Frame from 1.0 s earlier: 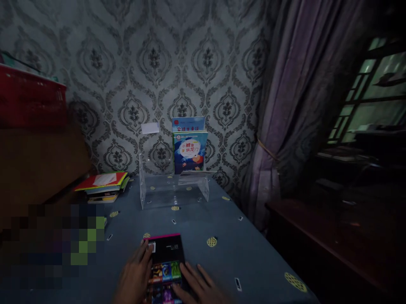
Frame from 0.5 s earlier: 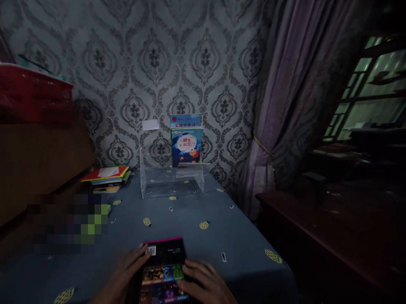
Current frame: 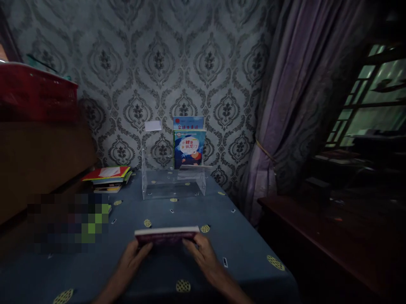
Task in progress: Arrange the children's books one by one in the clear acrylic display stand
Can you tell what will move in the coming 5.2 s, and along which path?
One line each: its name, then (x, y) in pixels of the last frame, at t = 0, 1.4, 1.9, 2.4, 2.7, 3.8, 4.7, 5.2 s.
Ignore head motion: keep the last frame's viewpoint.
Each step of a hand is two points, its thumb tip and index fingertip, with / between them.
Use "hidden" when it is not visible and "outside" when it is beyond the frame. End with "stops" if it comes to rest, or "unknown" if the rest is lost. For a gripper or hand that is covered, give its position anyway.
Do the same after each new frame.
magenta and purple book: (167, 236) (162, 224) (160, 228) stops
left hand: (151, 241)/(152, 248) (153, 220)/(153, 210) unknown
right hand: (182, 237)/(176, 244) (168, 222)/(171, 217) (161, 220)/(158, 215) (162, 214)/(165, 206) (163, 215)/(165, 206) (166, 233)/(167, 220) (166, 237)/(167, 224) (166, 237)/(166, 224)

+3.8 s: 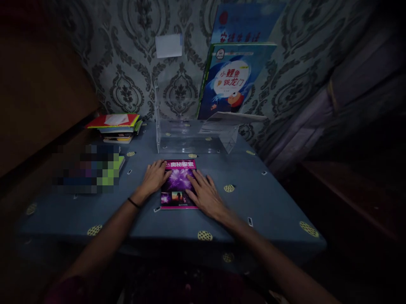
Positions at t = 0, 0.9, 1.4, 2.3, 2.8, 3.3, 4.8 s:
right hand: (186, 189)/(186, 176) (188, 194)/(187, 180) (188, 194)/(186, 180) (188, 194)/(186, 180) (188, 194)/(187, 180) (178, 168)/(176, 163) (185, 168)/(185, 159)

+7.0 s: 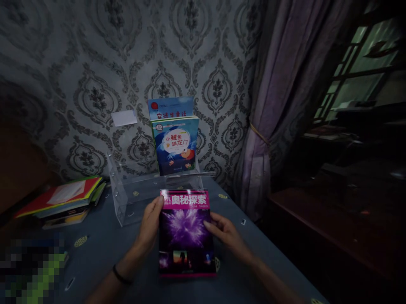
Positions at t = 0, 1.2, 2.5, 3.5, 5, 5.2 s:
magenta and purple book: (186, 232) (200, 194) (180, 167) stops
thin white booklet: (188, 177) (180, 163) hidden hidden hidden hidden
left hand: (166, 194)/(172, 195) (166, 159)/(164, 161) (163, 170)/(165, 167) (165, 168)/(165, 167) stops
right hand: (202, 220)/(195, 219) (215, 197)/(211, 192) (195, 167)/(194, 162) (196, 162)/(195, 161) stops

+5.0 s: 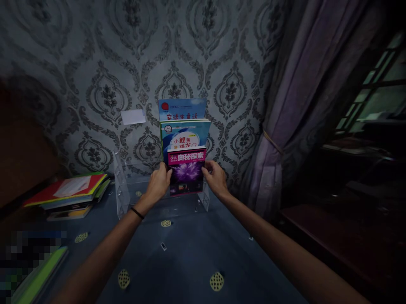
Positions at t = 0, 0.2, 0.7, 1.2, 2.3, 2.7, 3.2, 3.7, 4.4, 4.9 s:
blue Earth book with black back cover: hidden hidden hidden hidden hidden outside outside outside (137, 301) outside
left hand: (170, 170)/(168, 170) (168, 169)/(168, 169) (168, 168)/(168, 170) (170, 170)/(170, 172) (149, 200)/(149, 194) (42, 264)/(34, 252) (8, 302)/outside outside (133, 298)/(141, 283) (130, 252)/(140, 239)

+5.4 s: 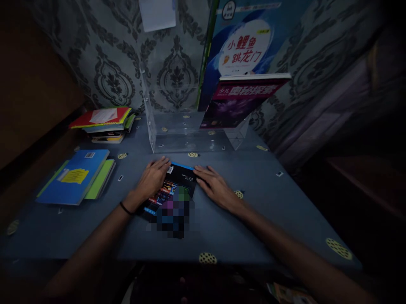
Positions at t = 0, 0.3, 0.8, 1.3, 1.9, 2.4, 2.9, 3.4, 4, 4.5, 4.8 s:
blue Earth book with black back cover: (169, 197) (172, 196) (165, 200) (163, 198) (170, 202) (174, 189) (169, 207) stops
left hand: (166, 171)/(173, 164) (182, 192)/(191, 185) (158, 196)/(170, 190) (158, 180)/(165, 172) (164, 168)/(161, 161) (174, 171)/(177, 165) (149, 206)/(159, 196) (145, 208)/(161, 199) (141, 208)/(161, 197) (148, 184)/(160, 174) (148, 188)/(161, 181)
right hand: (198, 180)/(189, 170) (198, 180)/(190, 172) (177, 184)/(173, 177) (160, 246)/(147, 240) (182, 224)/(175, 221) (187, 218)/(179, 215) (210, 188)/(202, 184) (163, 180)/(156, 170) (194, 191)/(188, 177) (151, 227)/(137, 215) (170, 263)/(148, 246)

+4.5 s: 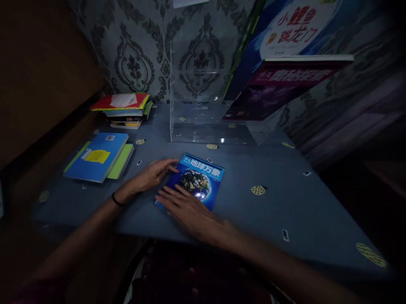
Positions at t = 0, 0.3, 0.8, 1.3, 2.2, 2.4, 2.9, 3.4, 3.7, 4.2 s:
blue Earth book with black back cover: (192, 185) (192, 185) (200, 192) (193, 170) (208, 169) (206, 169) (205, 169) (201, 169) (190, 171) (192, 177)
left hand: (168, 170)/(180, 161) (168, 173)/(181, 168) (194, 191)/(201, 184) (176, 196)/(189, 189) (204, 179)/(202, 177) (204, 184)/(203, 180) (202, 183)/(203, 179) (198, 180)/(198, 175) (163, 156)/(165, 155) (180, 209)/(178, 185)
right hand: (170, 211)/(156, 198) (190, 245)/(170, 227) (219, 181)/(209, 166) (229, 172)/(218, 163) (224, 171)/(213, 166) (224, 172)/(211, 168) (224, 173)/(212, 170) (220, 188)/(210, 184) (220, 185)/(210, 187) (201, 185)/(191, 182)

